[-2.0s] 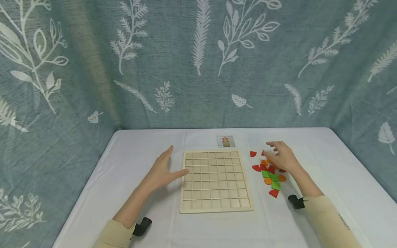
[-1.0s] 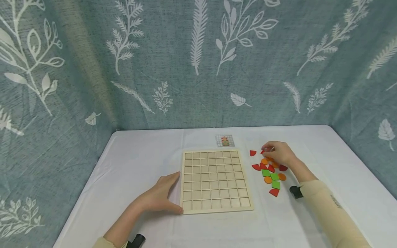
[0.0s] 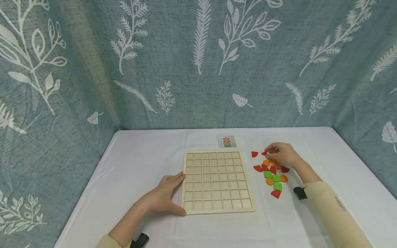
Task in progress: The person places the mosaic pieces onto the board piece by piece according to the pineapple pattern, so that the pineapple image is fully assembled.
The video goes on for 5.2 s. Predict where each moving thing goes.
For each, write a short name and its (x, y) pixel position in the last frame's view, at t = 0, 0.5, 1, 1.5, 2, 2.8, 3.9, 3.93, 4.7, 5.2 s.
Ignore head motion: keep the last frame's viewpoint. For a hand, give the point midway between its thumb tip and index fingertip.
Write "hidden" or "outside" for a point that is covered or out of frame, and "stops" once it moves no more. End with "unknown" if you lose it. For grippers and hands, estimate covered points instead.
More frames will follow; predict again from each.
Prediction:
red triangle tile: (264, 154) (255, 150) (223, 160) (215, 162) stops
orange square tile: hidden hidden (272, 159) (272, 159) (272, 159) hidden (272, 158) (272, 158) (235, 162) (216, 168)
right hand: (256, 153) (245, 150) (216, 158) (207, 160) (207, 161) (248, 155) (262, 159) (262, 158) (226, 163) (208, 167)

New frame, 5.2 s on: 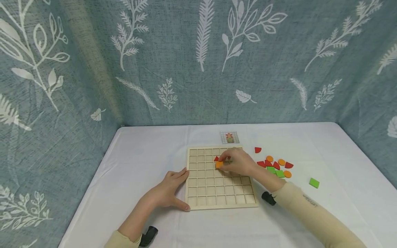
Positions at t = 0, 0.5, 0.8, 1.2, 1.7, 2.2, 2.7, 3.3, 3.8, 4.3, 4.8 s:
red quarter-circle tile: (257, 149) (257, 149) (257, 149) (257, 149) (257, 149) (258, 149) (258, 149) (240, 156) (227, 164) stops
right hand: (211, 164) (209, 164) (210, 164) (230, 154) (251, 151) (249, 150) (248, 150) (229, 156) (217, 165) stops

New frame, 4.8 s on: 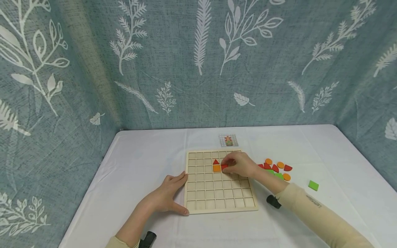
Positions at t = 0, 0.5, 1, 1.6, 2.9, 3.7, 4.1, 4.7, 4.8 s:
red quarter-circle tile: (261, 166) hidden hidden (261, 167) (238, 165) (211, 169) stops
right hand: (214, 166) (227, 163) (249, 161) (253, 165) (231, 166) (206, 169) stops

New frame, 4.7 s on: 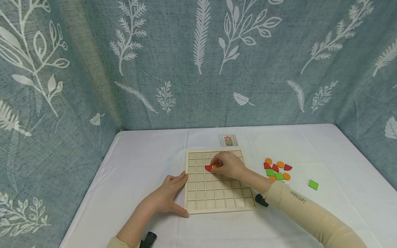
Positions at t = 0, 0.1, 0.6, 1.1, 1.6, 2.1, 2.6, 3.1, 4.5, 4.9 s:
orange round tile: (280, 165) (280, 165) (280, 165) (280, 165) (280, 165) (280, 164) (280, 164) (280, 163) (249, 162) (226, 169)
right hand: (203, 167) (203, 167) (203, 167) (211, 160) (234, 159) (251, 160) (263, 165) (270, 163) (241, 162) (219, 169)

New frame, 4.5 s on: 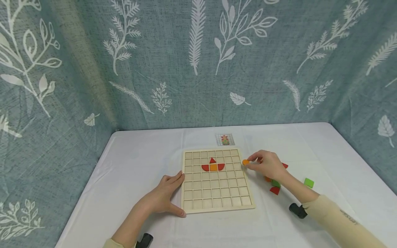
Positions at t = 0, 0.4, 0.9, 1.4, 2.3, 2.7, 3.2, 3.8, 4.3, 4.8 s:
orange round tile: (246, 163) (223, 170) (214, 174) stops
right hand: (239, 162) (216, 169) (208, 173) (208, 170) (206, 164) (219, 158) (256, 157) (272, 166) (269, 165) (268, 162)

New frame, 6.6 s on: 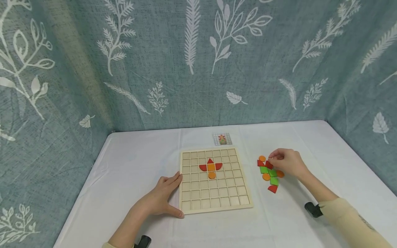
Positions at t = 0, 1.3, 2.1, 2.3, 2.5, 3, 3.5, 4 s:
red quarter-circle tile: (271, 159) (263, 161) (236, 162) (227, 168) (223, 172) (218, 173) stops
right hand: (260, 159) (254, 161) (227, 163) (219, 169) (214, 172) (213, 173) (212, 174) (209, 173)

